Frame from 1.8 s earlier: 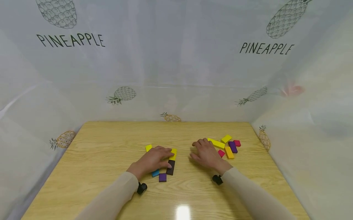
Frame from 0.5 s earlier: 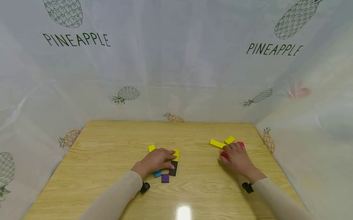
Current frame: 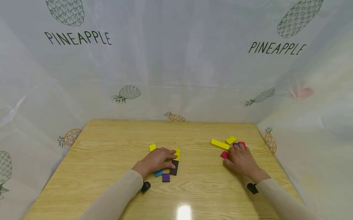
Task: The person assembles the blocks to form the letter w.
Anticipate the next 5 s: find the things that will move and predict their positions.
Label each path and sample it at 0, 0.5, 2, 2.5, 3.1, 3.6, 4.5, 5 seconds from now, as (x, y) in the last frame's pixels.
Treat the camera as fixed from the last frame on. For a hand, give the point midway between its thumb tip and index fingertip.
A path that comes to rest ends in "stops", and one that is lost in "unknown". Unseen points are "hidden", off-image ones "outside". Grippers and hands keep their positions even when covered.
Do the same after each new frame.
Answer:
red square block: (224, 155) (221, 152) (182, 146) stops
right hand: (230, 159) (226, 155) (185, 149) (185, 149) (185, 149) (188, 147) (223, 151) (235, 155)

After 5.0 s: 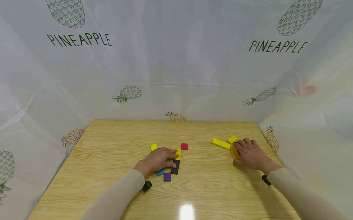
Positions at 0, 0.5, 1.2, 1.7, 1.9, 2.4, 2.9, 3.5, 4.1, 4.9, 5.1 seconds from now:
orange rectangular block: (234, 153) (234, 153) (228, 152) (201, 153) (196, 154) (192, 155) stops
right hand: (237, 155) (238, 155) (232, 155) (203, 156) (198, 157) (195, 158) (193, 157) (193, 157) (193, 155) (203, 149) (206, 149)

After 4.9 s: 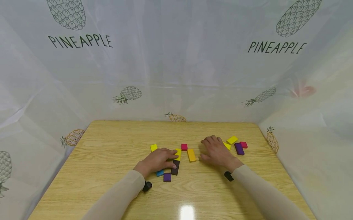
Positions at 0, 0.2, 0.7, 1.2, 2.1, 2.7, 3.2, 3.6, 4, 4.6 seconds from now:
short yellow block: (232, 140) (232, 140) (232, 140) (232, 140) (232, 139) (231, 139) (231, 139) (230, 135) (216, 141) (199, 164)
right hand: (203, 150) (206, 149) (220, 143) (234, 139) (235, 140) (235, 142) (235, 142) (235, 138) (220, 144) (201, 166)

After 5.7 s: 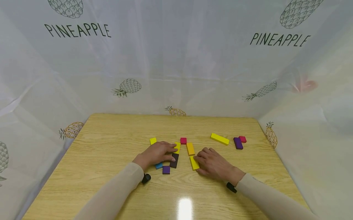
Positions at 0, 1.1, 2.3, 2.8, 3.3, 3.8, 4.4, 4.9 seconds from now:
right hand: (197, 167) (196, 166) (197, 166) (201, 162) (205, 162) (207, 162) (208, 161) (211, 160)

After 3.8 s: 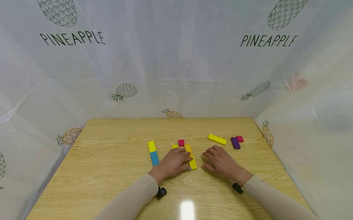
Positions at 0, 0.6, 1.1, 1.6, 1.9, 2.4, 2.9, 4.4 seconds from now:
red square block: (240, 139) (240, 139) (240, 139) (240, 139) (240, 139) (240, 139) (239, 138) (217, 144)
right hand: (204, 162) (205, 162) (208, 161) (221, 154) (235, 147) (245, 142) (244, 141) (223, 147)

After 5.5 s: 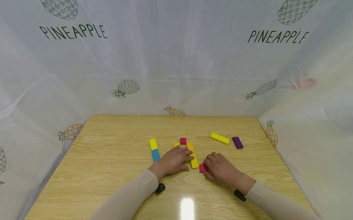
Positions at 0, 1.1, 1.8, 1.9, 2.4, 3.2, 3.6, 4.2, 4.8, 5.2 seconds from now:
long yellow block: (220, 139) (220, 139) (220, 139) (220, 139) (219, 138) (212, 141) (210, 140) (209, 140) (211, 141) (211, 149)
right hand: (207, 171) (205, 173) (214, 155) (219, 151) (229, 146) (221, 153) (216, 146) (213, 142) (215, 144) (215, 152)

